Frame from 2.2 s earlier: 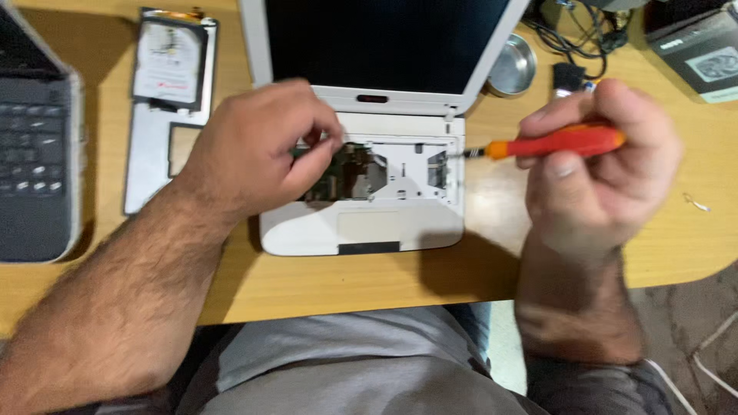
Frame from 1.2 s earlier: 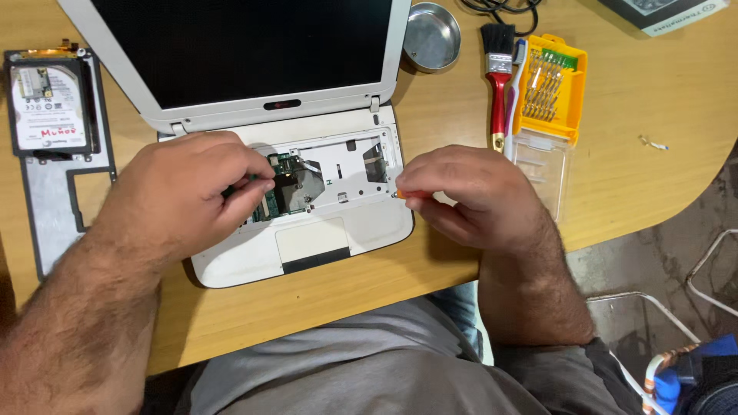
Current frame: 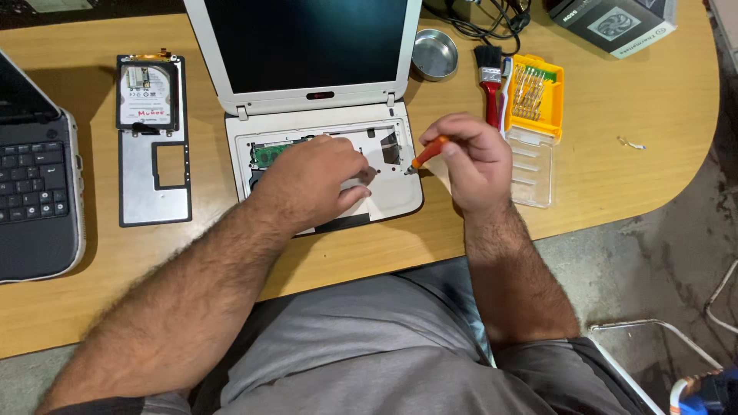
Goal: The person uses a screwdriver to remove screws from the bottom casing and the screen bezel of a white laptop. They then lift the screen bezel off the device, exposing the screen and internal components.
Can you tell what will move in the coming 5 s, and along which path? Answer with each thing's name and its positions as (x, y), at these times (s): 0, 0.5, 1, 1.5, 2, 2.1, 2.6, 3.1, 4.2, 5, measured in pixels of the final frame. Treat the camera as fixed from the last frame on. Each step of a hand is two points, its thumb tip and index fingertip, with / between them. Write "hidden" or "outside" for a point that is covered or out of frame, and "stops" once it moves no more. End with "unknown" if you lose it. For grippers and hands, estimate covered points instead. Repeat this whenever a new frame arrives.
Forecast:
right hand: (444, 141)/(440, 132) (454, 149)/(437, 144) (429, 159)/(435, 152) (432, 155)/(437, 136) (444, 152)/(431, 138) (437, 155)/(429, 141) (437, 169)/(426, 148) (452, 144)/(433, 141) (420, 155)/(421, 139) (450, 149)/(456, 131)

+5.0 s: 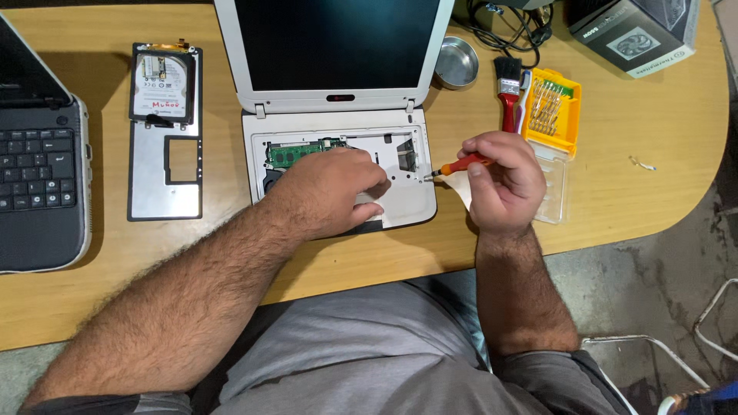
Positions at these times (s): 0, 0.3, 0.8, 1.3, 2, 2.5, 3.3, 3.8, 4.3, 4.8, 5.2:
red and orange screwdriver: (459, 165) (441, 183) (445, 187) hidden hidden hidden (568, 184) (484, 152) (387, 154) (359, 176) (354, 181)
left hand: (382, 210)/(380, 186) (396, 212)/(396, 180) (390, 194)/(387, 191) (396, 201)/(398, 202) (394, 212)/(388, 210) (396, 207)/(396, 203) (378, 194)/(378, 192) (346, 150)/(350, 149) (326, 139)/(340, 140) (332, 147)/(334, 149) (334, 149)/(338, 151)
right hand: (473, 162)/(480, 145) (456, 188)/(463, 171) (460, 189)/(457, 182) (399, 198)/(395, 197) (394, 205)/(394, 210) (398, 203)/(400, 208) (550, 180)/(548, 171) (490, 157)/(494, 139) (383, 147)/(385, 134) (355, 169)/(357, 163) (350, 175)/(352, 168)

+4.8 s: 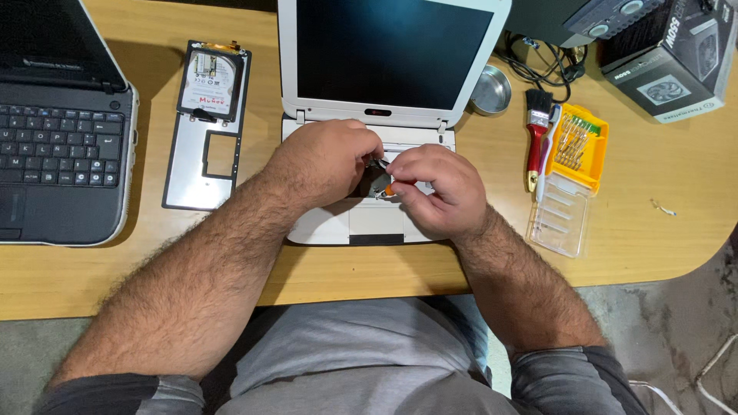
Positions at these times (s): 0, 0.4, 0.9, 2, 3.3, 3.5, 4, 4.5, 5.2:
left hand: (363, 157)/(365, 160) (365, 160)/(369, 161) (371, 167)/(374, 166) (398, 196)/(398, 186) (395, 203)/(390, 188) (396, 203)/(383, 191) (391, 197)/(390, 184) (395, 204)/(389, 183) (398, 202)/(392, 183)
right hand: (388, 182)/(390, 176) (383, 187)/(385, 180) (391, 191)/(390, 170) (422, 168)/(392, 178) (399, 195)/(397, 186) (389, 200)/(395, 190) (408, 176)/(399, 176) (396, 182)/(395, 185) (395, 184)/(390, 182)

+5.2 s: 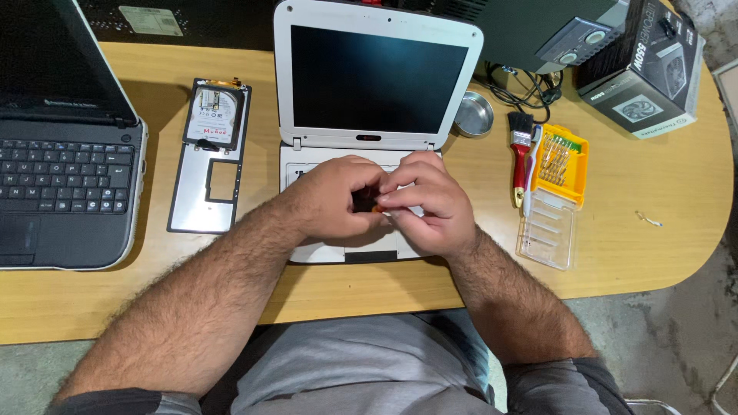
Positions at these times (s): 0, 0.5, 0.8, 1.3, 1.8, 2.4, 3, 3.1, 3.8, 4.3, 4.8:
red and orange screwdriver: (379, 207) (386, 203) (383, 202) (402, 193) (433, 169) (529, 198) (612, 223) (628, 236) (577, 239) (525, 192) (331, 193)
left hand: (388, 220)/(382, 203) (383, 223)/(374, 205) (373, 185)/(377, 181) (369, 217)/(370, 205) (379, 202)/(373, 199) (389, 202)/(385, 203) (391, 209)/(391, 205) (392, 209)/(391, 206) (388, 202)/(386, 202) (314, 137)/(326, 126) (284, 171)/(296, 169)
right hand: (383, 203)/(379, 201) (379, 213)/(381, 194) (386, 200)/(382, 190) (409, 190)/(409, 176) (449, 166)/(450, 169) (390, 197)/(387, 195) (585, 200)/(586, 200) (599, 216)/(604, 217) (552, 229)/(555, 222) (532, 186)/(538, 178) (333, 197)/(331, 185)

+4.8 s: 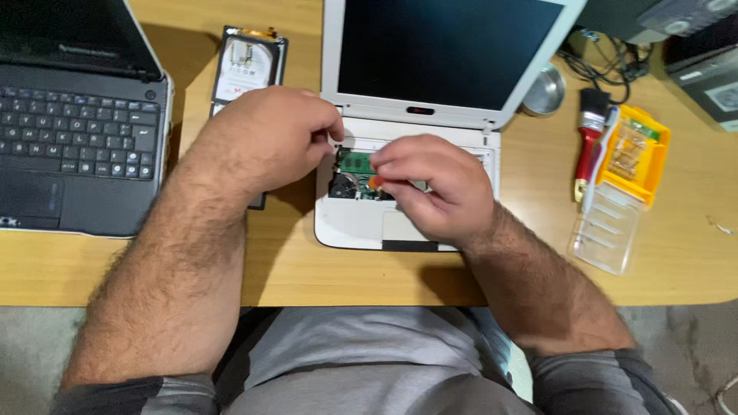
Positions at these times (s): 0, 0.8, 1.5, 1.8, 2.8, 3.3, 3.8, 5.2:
red and orange screwdriver: (378, 181) (395, 150) (383, 152) (382, 155) (389, 175) (393, 173) (425, 145) (555, 127)
left hand: (321, 145)/(334, 142) (314, 140)/(306, 112) (308, 141)/(311, 113) (310, 144)/(309, 116) (317, 167)/(302, 126) (310, 165)/(299, 126) (307, 159)/(299, 128) (315, 161)/(297, 125)
right hand: (380, 186)/(379, 172) (405, 159)/(415, 149) (399, 155)/(405, 146) (402, 165)/(405, 153) (409, 179)/(415, 176) (413, 176)/(417, 176) (449, 144)/(453, 139) (597, 98)/(609, 95)

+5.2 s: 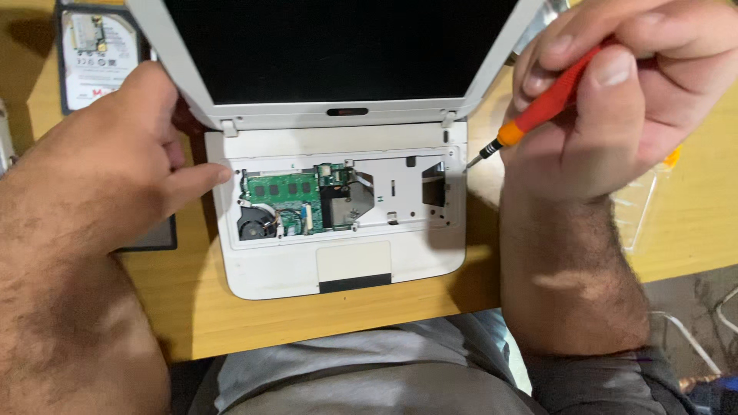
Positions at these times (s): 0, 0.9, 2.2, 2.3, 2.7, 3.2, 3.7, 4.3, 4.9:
red and orange screwdriver: (542, 106) (558, 68) (458, 173) (447, 175) (434, 176) (443, 185) (457, 199) (460, 188) (462, 177)
white laptop: (347, 121) (340, 123) (309, 124) (311, 127) (311, 137) stops
left hand: (218, 174)/(176, 126) (193, 86)/(175, 54) (86, 28)/(91, 16) (84, 28)/(64, 10) (30, 38)/outside (67, 106)/outside (410, 253)/(419, 194) (401, 212)/(411, 167) (452, 197)/(488, 106)
right hand: (619, 48)/(641, 40) (526, 41)/(530, 9) (474, 159)/(469, 178) (464, 167)/(458, 171) (447, 157)/(445, 173) (444, 172)/(449, 163) (469, 187)/(464, 178) (486, 174)/(470, 174) (484, 160)/(476, 169)

